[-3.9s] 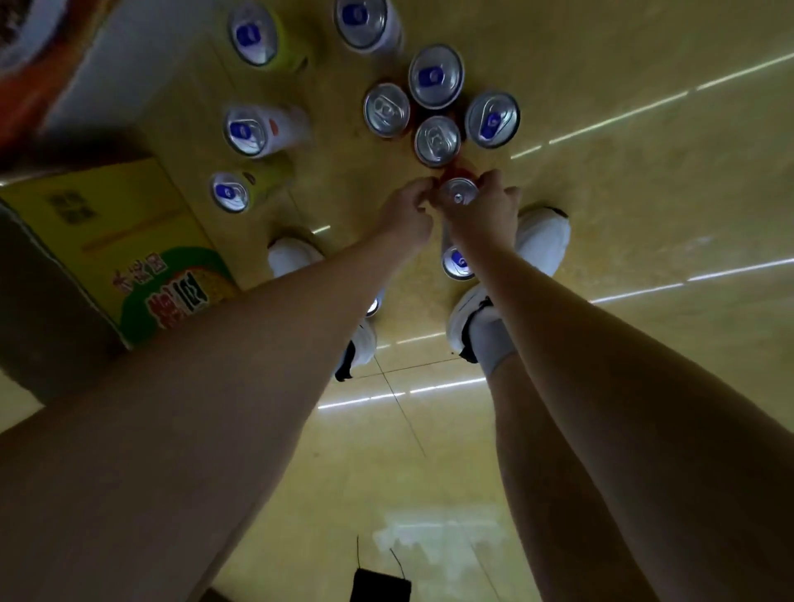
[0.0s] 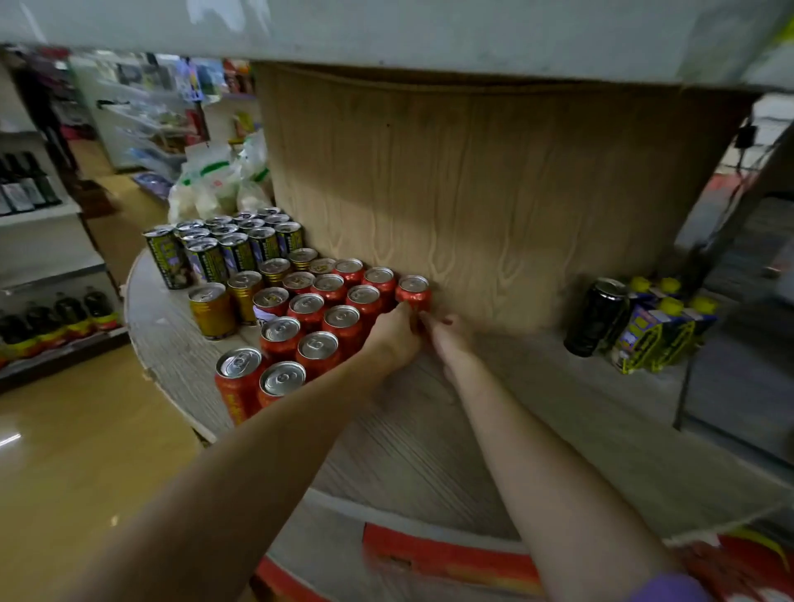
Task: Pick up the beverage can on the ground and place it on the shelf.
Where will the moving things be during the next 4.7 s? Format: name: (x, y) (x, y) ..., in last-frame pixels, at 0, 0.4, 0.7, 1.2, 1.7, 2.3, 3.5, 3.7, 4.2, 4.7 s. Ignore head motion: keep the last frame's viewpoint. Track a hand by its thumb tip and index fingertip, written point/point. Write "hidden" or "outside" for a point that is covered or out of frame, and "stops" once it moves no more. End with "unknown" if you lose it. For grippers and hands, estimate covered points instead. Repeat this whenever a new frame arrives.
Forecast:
red drink can: outside outside outside outside outside outside outside outside (108, 529) (296, 424)
right hand: (419, 310)/(426, 320) (416, 421)/(412, 420) (310, 551)/(304, 548) outside outside outside outside outside (174, 513)/(172, 504) (293, 457)/(324, 398)

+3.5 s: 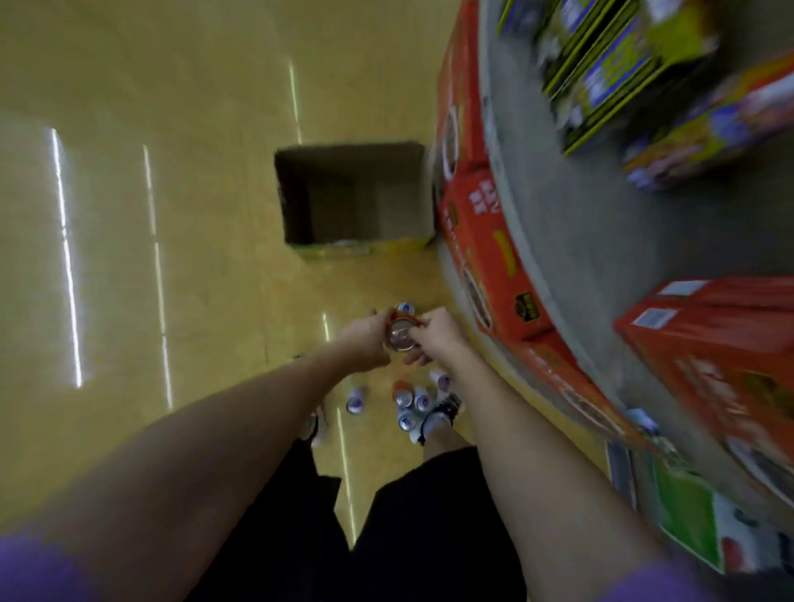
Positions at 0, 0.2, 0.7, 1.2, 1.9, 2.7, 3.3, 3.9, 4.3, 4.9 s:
red drink can: (402, 331) (417, 287) hidden hidden hidden hidden hidden hidden hidden hidden
left hand: (387, 360)/(395, 314) (399, 317)/(425, 252) unknown
right hand: (413, 337)/(410, 341) (438, 289)/(429, 291) outside unknown

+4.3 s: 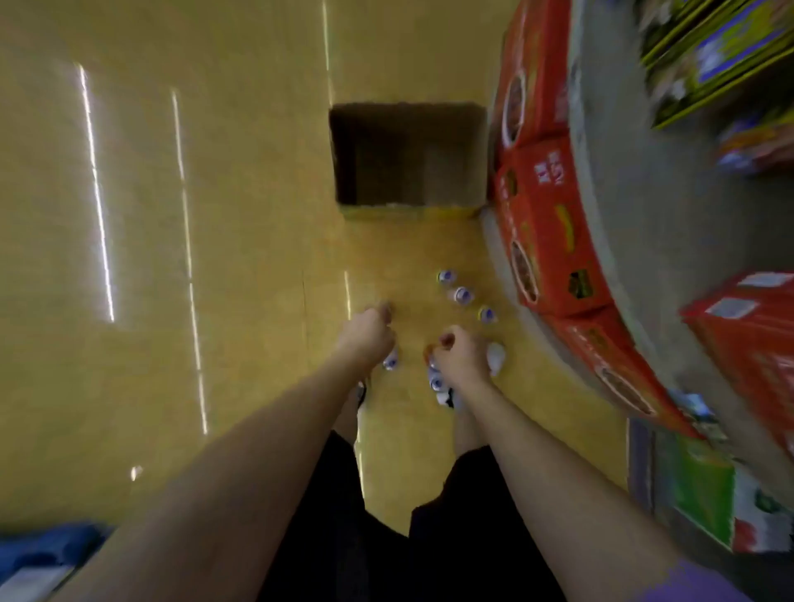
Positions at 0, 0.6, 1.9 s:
red drink can: (431, 354) (431, 354) (425, 329)
left hand: (383, 328)/(388, 324) (424, 369)/(426, 364) (424, 346)/(414, 322)
right hand: (439, 349)/(440, 346) (453, 356)/(448, 358) (431, 325)/(431, 329)

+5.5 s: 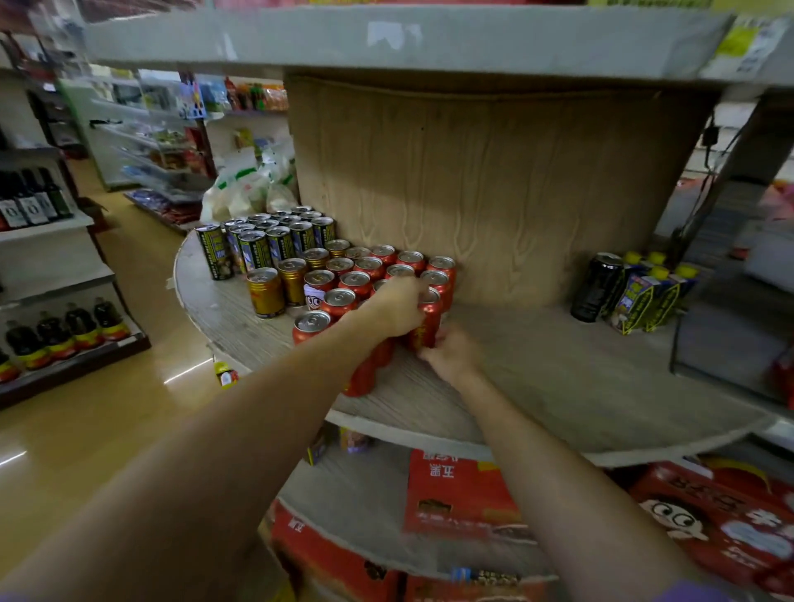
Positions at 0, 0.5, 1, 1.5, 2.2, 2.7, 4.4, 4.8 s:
slim pale blue can: outside outside outside outside outside outside (329, 565) (376, 498)
right hand: (410, 352)/(425, 341) (401, 433)/(403, 431) (372, 585)/(371, 579) outside outside outside (335, 520)/(369, 508) (425, 404)/(435, 432)

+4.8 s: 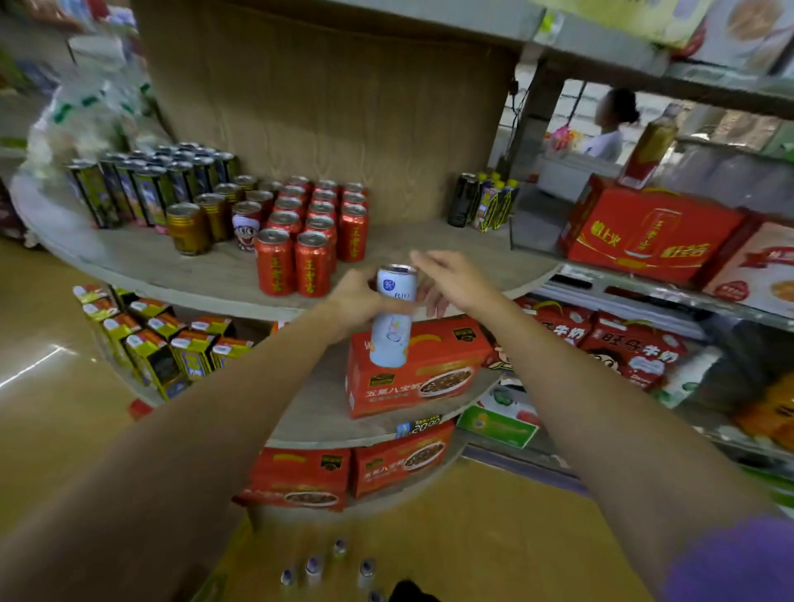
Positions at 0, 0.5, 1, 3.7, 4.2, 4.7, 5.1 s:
slim pale blue can: (393, 315) (415, 253) (406, 241) (380, 204) stops
left hand: (413, 312)/(404, 291) (439, 249)/(415, 223) (426, 234)/(408, 213) unknown
right hand: (408, 255)/(413, 277) (397, 292)/(407, 271) (398, 262)/(405, 252) (365, 353)/(361, 362) (331, 505)/(329, 507) (354, 598)/(355, 592) outside/(362, 596)

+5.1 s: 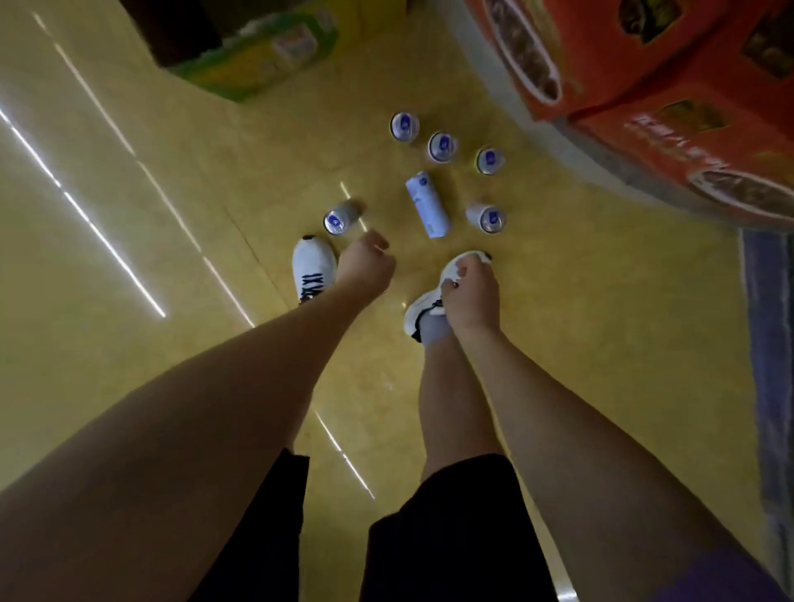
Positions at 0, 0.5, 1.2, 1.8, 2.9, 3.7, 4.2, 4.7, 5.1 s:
slim pale blue can: (427, 205) (424, 195) (418, 212) (347, 140) hidden hidden hidden hidden hidden
left hand: (383, 261)/(386, 250) (407, 217)/(407, 210) (429, 217)/(413, 197) (416, 128)/(342, 1) unknown
right hand: (452, 282)/(458, 270) (423, 217)/(440, 200) (408, 245)/(432, 225) (300, 208)/(380, 135) unknown

